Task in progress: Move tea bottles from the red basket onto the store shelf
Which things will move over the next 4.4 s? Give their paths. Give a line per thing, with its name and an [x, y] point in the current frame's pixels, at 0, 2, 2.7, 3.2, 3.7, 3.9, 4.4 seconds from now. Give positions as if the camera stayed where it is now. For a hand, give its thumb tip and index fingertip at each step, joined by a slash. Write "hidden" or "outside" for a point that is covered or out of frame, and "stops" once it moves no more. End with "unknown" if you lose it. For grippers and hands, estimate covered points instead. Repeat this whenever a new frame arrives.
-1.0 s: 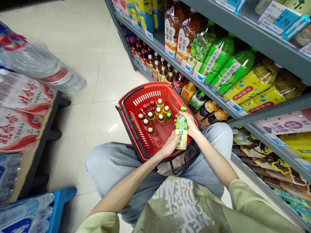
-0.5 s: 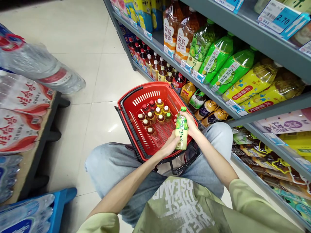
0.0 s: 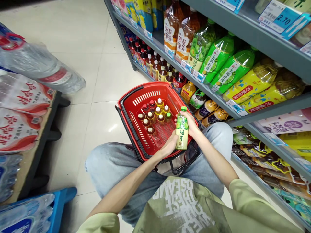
green plum tea bottle with green cap: [182, 129] [180, 130] [184, 122] [227, 53] hidden outside outside
left hand: [178, 135]/[181, 129] [179, 130]/[177, 126] [178, 128]/[181, 120] [179, 132]/[181, 133] [179, 134]/[181, 134] [179, 136]/[181, 136] [182, 134]/[184, 136]
right hand: [180, 111]/[181, 114] [181, 109]/[181, 109] [192, 100]/[192, 102] outside unknown

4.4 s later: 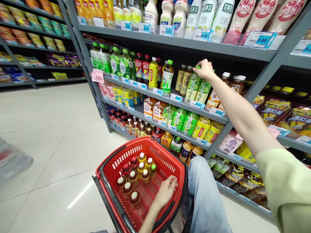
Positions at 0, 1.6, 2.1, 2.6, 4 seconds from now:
yellow-label tea bottle with white cap: [136, 199] [136, 199] [139, 197] hidden [167, 172]
left hand: [176, 180]/[178, 182] [179, 202]/[182, 195] unknown
right hand: [192, 69]/[195, 67] [149, 167]/[146, 162] [139, 201]/[136, 200] unknown

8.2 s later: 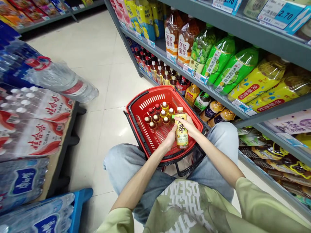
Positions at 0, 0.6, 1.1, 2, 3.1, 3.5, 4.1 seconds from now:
yellow-label tea bottle with white cap: [181, 128] [181, 128] [182, 126] [183, 126] [184, 123] [185, 122] [189, 125]
left hand: [177, 123]/[184, 126] [177, 127]/[183, 128] [178, 125]/[182, 127] [183, 124]/[183, 125] [191, 133]/[189, 132] [192, 137]/[186, 130] [193, 134]/[191, 127]
right hand: [175, 117]/[177, 114] [174, 118]/[178, 116] [177, 115]/[178, 114] [178, 114]/[180, 111] [181, 108]/[181, 109] [183, 108]/[183, 109] [194, 107]/[184, 108]

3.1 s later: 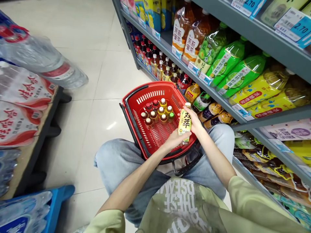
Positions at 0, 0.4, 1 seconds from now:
yellow-label tea bottle with white cap: [185, 123] [186, 122] [191, 125]
right hand: [184, 107]/[183, 108] [186, 107]/[185, 108] [197, 107]/[187, 108]

